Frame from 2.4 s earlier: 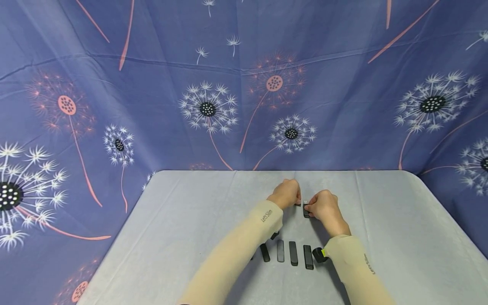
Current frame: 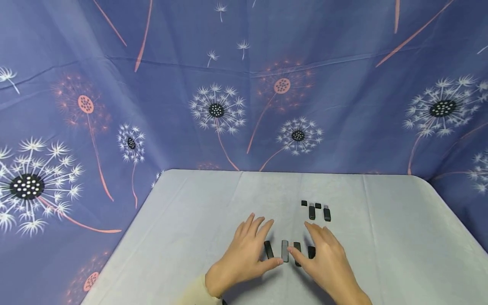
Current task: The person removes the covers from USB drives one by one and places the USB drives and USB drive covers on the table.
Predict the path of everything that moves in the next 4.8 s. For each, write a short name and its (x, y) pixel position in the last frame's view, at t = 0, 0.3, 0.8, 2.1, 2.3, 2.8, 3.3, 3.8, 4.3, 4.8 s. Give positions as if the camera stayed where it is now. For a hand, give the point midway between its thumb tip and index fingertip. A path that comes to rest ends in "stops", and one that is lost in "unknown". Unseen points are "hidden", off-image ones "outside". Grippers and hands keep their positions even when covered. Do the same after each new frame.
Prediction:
left hand: (283, 240) (270, 248) (257, 256) (260, 262) (260, 260) (269, 260) (275, 263) (274, 260) (281, 258) (291, 258)
right hand: (303, 238) (304, 249) (319, 259) (320, 260) (321, 263) (316, 262) (316, 262) (316, 264) (318, 267) (325, 265)

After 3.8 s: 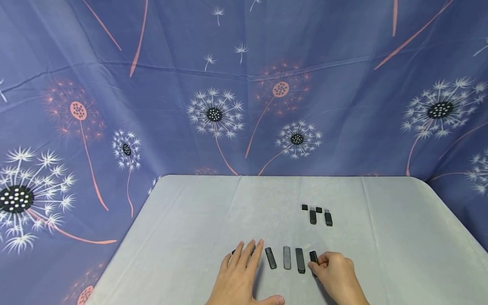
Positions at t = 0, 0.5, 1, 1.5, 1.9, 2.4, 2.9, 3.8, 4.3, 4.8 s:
black USB drive: (315, 262) (317, 265) (323, 265) (327, 264) (325, 269) (326, 273) (325, 276) (316, 280) (315, 286) (318, 288)
black USB drive cover: (313, 254) (314, 257) (317, 257) (320, 255) (314, 259) (313, 264) (311, 268) (300, 270) (296, 274) (277, 261)
left hand: (277, 268) (284, 266) (295, 266) (310, 256) (323, 251) (332, 267) (333, 274) (318, 276) (311, 281) unknown
right hand: (319, 271) (322, 274) (328, 272) (332, 267) (327, 270) (325, 271) (325, 274) (309, 276) (303, 285) (311, 285)

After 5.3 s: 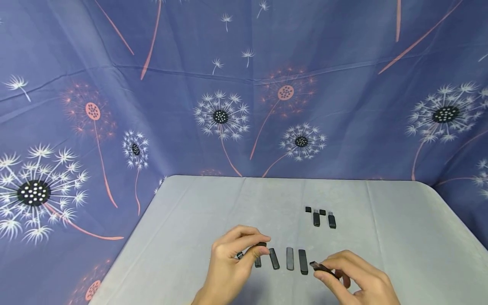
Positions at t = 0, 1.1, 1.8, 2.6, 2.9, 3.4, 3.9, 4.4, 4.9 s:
black USB drive: (326, 270) (310, 245) (304, 218) (301, 200) (298, 200) (306, 195) (306, 197) (305, 203) (304, 210)
black USB drive cover: (262, 244) (269, 226) (271, 207) (274, 196) (276, 194) (281, 187) (291, 191) (294, 198) (294, 205)
left hand: (274, 247) (273, 225) (276, 205) (279, 194) (282, 190) (287, 185) (297, 187) (301, 198) (302, 205)
right hand: (323, 276) (312, 249) (308, 220) (307, 201) (306, 199) (313, 192) (313, 194) (311, 202) (311, 210)

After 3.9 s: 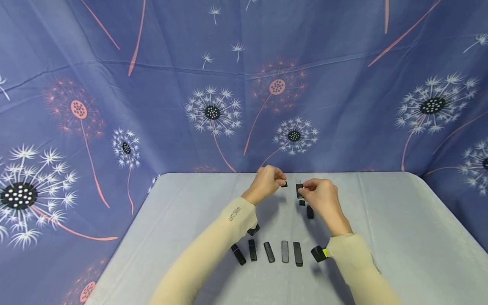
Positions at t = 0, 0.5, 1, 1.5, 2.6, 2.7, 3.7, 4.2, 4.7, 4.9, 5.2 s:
black USB drive: (300, 191) (298, 196) (298, 203) (297, 209) stops
black USB drive cover: (284, 185) (288, 192) (288, 199) stops
left hand: (291, 181) (295, 191) (296, 198) (297, 203) (295, 202) (295, 202) (286, 204) (274, 230) (270, 249) (268, 254) (264, 251)
right hand: (307, 188) (305, 196) (304, 203) (304, 210) (302, 211) (302, 211) (299, 215) (298, 238) (310, 249) stops

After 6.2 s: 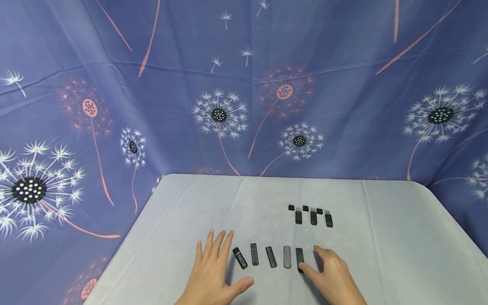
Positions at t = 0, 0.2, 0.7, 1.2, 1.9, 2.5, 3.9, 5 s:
dark gray USB drive: (300, 260) (300, 260) (300, 258) (299, 257) (298, 257) (299, 256) (306, 246) (292, 256)
left hand: (246, 255) (243, 255) (237, 258) (235, 256) (244, 256) (246, 257) (259, 242) (295, 249)
right hand: (313, 260) (311, 267) (305, 266) (303, 264) (303, 268) (305, 269) (309, 251) (293, 259)

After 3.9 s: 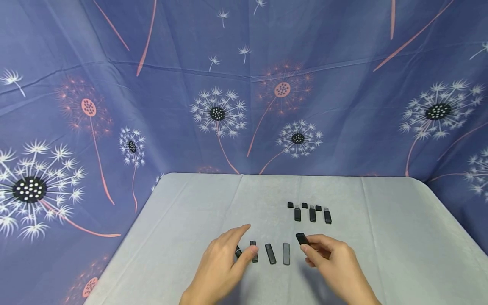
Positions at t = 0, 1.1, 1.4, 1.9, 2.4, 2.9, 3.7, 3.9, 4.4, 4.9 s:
dark gray USB drive: (304, 242) (291, 252) (290, 252) (289, 252) (287, 252) (290, 252) (287, 256) (287, 260) (288, 266) (288, 269)
left hand: (258, 239) (294, 245) (300, 254) (299, 256) (296, 256) (298, 257) (297, 261) (297, 265) (298, 272) (296, 274)
right hand: (308, 247) (291, 255) (291, 257) (289, 256) (288, 257) (286, 261) (286, 267) (286, 272) (286, 274) (287, 279)

